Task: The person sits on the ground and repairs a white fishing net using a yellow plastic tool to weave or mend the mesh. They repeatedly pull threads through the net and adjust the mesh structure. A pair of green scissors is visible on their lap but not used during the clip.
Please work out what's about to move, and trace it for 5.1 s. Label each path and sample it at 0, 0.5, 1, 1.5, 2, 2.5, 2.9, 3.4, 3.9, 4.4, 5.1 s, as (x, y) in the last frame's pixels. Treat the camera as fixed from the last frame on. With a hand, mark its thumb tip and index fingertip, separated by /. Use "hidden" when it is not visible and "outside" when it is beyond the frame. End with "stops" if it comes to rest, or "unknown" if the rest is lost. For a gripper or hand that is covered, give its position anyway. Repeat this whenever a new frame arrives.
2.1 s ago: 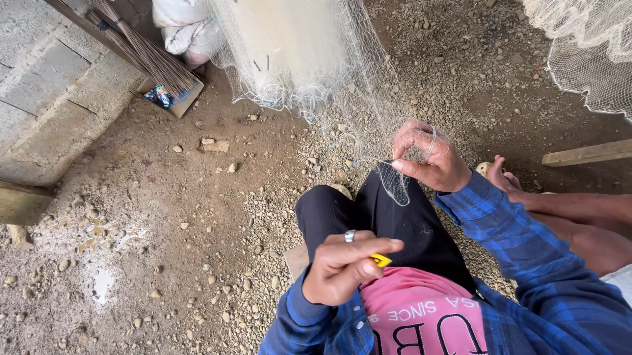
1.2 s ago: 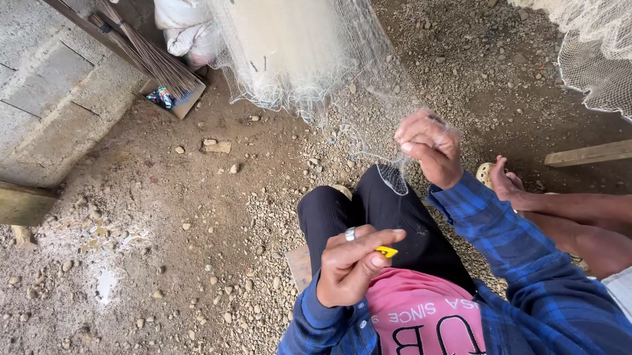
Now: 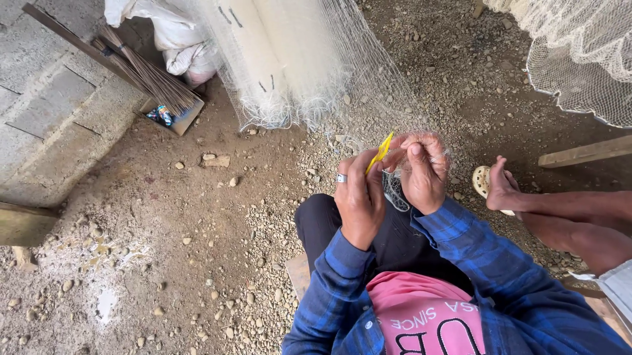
yellow plastic netting needle: (378, 156) (513, 215) (590, 318) (588, 324) (565, 306) (375, 153) (382, 144) (405, 120) (380, 90) (367, 181) (421, 290)
white fishing net: (306, 73) (301, 70) (311, 67) (312, 70) (313, 72) (314, 61) (316, 56) (315, 59) (314, 59) (313, 67) (307, 66)
left hand: (377, 163)/(373, 150) (528, 224)/(531, 220) (563, 288)/(613, 319) (551, 303)/(589, 312) (539, 304)/(572, 296) (367, 165)/(379, 148) (372, 156)/(386, 138) (395, 132)/(406, 113) (369, 100)/(381, 91) (411, 190)/(425, 190) (417, 289)/(425, 286)
right hand: (415, 145)/(404, 147) (408, 131)/(404, 136) (426, 118)/(418, 123) (412, 140)/(413, 124) (407, 141)/(394, 111) (408, 138)/(395, 105) (406, 137)/(396, 102) (401, 128)/(402, 95) (393, 136)/(385, 111) (402, 145)/(387, 118) (390, 154)/(378, 117)

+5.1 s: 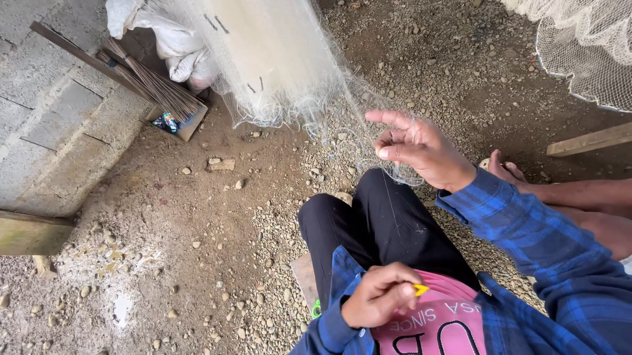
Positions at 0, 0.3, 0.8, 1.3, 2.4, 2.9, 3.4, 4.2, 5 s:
yellow plastic netting needle: (417, 290) (446, 295) (336, 166) (341, 132) (360, 149) (405, 198) (359, 257) (361, 284) (331, 114)
white fishing net: (292, 71) (288, 70) (292, 64) (302, 62) (292, 60) (286, 62) (289, 68) (288, 66) (302, 48)
left hand: (412, 288)/(421, 286) (440, 294)/(453, 293) (372, 179)/(367, 166) (366, 133)/(377, 133) (395, 157)/(405, 142) (434, 231)/(435, 230) (359, 259)/(376, 250) (373, 311)/(380, 316) (347, 112)/(361, 105)
right hand: (379, 154)/(367, 117) (382, 150)/(371, 111) (406, 130)/(402, 94) (408, 136)/(397, 103) (387, 149)/(374, 116) (385, 148)/(377, 118) (395, 145)/(384, 111) (392, 133)/(394, 97) (429, 101)/(422, 100)

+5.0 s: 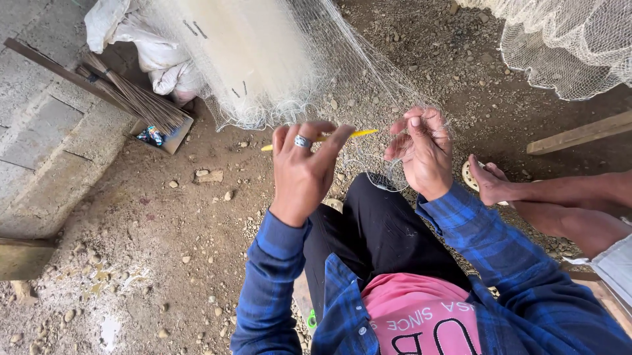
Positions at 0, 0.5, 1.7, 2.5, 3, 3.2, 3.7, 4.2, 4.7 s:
yellow plastic netting needle: (321, 139) (330, 131) (362, 126) (512, 305) (556, 349) outside outside (458, 224) (344, 169)
white fishing net: (288, 71) (294, 69) (300, 70) (297, 76) (292, 85) (291, 88) (285, 89) (279, 82) (272, 74)
left hand: (337, 136)/(350, 129) (348, 128)/(356, 126) (384, 128)/(388, 132) (529, 308)/(541, 313) (547, 318)/(570, 337) (545, 326)/(571, 347) (544, 339)/(574, 345) (450, 234)/(454, 231) (347, 172)/(359, 157)
right hand: (416, 119)/(409, 118) (427, 108)/(420, 108) (420, 128)/(417, 130) (412, 128)/(412, 123) (411, 137)/(409, 132) (411, 154)/(409, 145) (408, 165)/(405, 145) (406, 157)/(393, 115) (392, 152)/(378, 116)

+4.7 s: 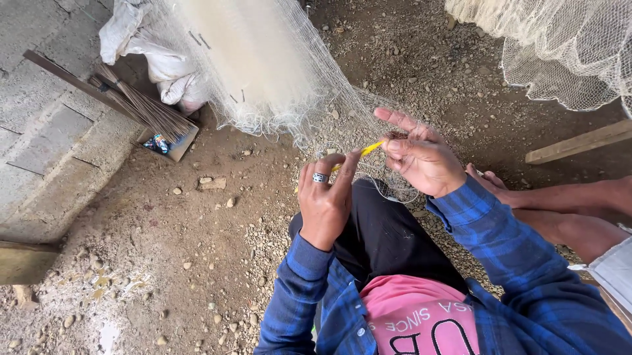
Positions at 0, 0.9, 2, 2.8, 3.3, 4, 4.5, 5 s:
yellow plastic netting needle: (344, 164) (375, 138) (326, 154) (320, 157) (389, 208) (465, 310) (496, 347) (324, 105)
white fishing net: (276, 75) (277, 79) (279, 86) (285, 86) (286, 89) (280, 92) (275, 93) (275, 86)
left hand: (346, 166)/(358, 152) (388, 141)/(378, 133) (358, 153)/(363, 156) (362, 166)/(365, 167) (417, 240)/(413, 242) (457, 309)/(470, 304) (480, 350)/(507, 349) (315, 121)/(319, 93)
right hand: (389, 148)/(376, 116) (374, 149)/(370, 123) (375, 150)/(366, 118) (370, 157)/(354, 119) (370, 165)/(354, 127) (373, 163)/(359, 129) (374, 154)/(367, 116) (383, 133)/(377, 104)

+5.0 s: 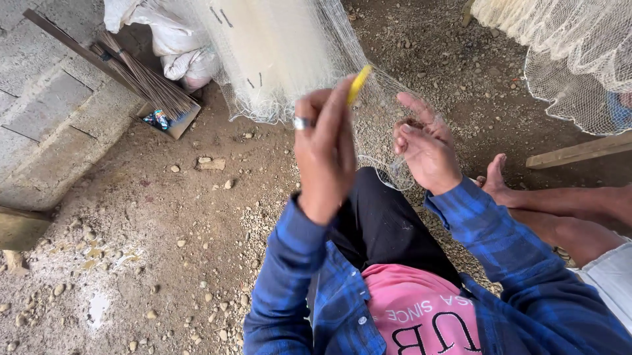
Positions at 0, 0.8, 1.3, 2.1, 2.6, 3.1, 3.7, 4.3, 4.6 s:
yellow plastic netting needle: (352, 93) (357, 161) (361, 154) (467, 287) (460, 275) (456, 264) (456, 254) (464, 230) (425, 183)
white fishing net: (296, 69) (292, 67) (291, 68) (288, 73) (287, 85) (288, 87) (300, 85) (322, 62) (335, 56)
left hand: (340, 109)/(348, 79) (363, 159)/(372, 142) (363, 154)/(369, 138) (454, 289)/(470, 277) (450, 273)/(464, 270) (444, 264)/(458, 257) (446, 255)/(455, 243) (452, 236)/(466, 219) (420, 191)/(424, 177)
right hand: (404, 128)/(399, 98) (398, 132)/(392, 100) (390, 137)/(388, 103) (379, 150)/(373, 111) (375, 152)/(377, 113) (393, 134)/(390, 124) (396, 135)/(383, 126) (435, 113)/(431, 114) (455, 110)/(448, 112)

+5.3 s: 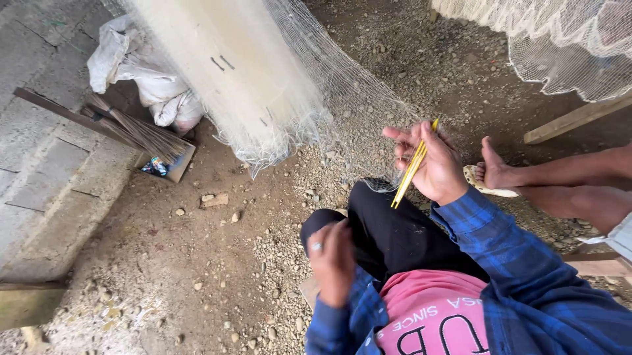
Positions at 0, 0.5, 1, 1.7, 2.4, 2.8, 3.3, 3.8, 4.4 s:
yellow plastic netting needle: (415, 164) (414, 161) (410, 159) (419, 169) (418, 172) (413, 173) (404, 173) (410, 158) (415, 140)
white fishing net: (288, 85) (271, 94) (265, 98) (267, 86) (270, 74) (260, 80) (256, 80) (255, 80) (259, 93)
green-handled scissors: hidden hidden (325, 323) (299, 215) (328, 169) (321, 175) (312, 174) (294, 187) (322, 211)
left hand: (343, 235)/(342, 220) (328, 331)/(329, 315) (336, 332)/(328, 324) (322, 215)/(312, 197) (344, 182)/(338, 162) (343, 185)/(336, 166) (341, 182)/(333, 163) (332, 189)/(309, 168) (353, 223)/(341, 210)
right hand: (424, 124)/(416, 140) (425, 117)/(419, 131) (426, 117)/(417, 129) (436, 126)/(424, 141) (434, 133)/(423, 150) (430, 135)/(417, 151) (417, 136)/(406, 153) (421, 110)/(412, 123) (397, 116)/(394, 117)

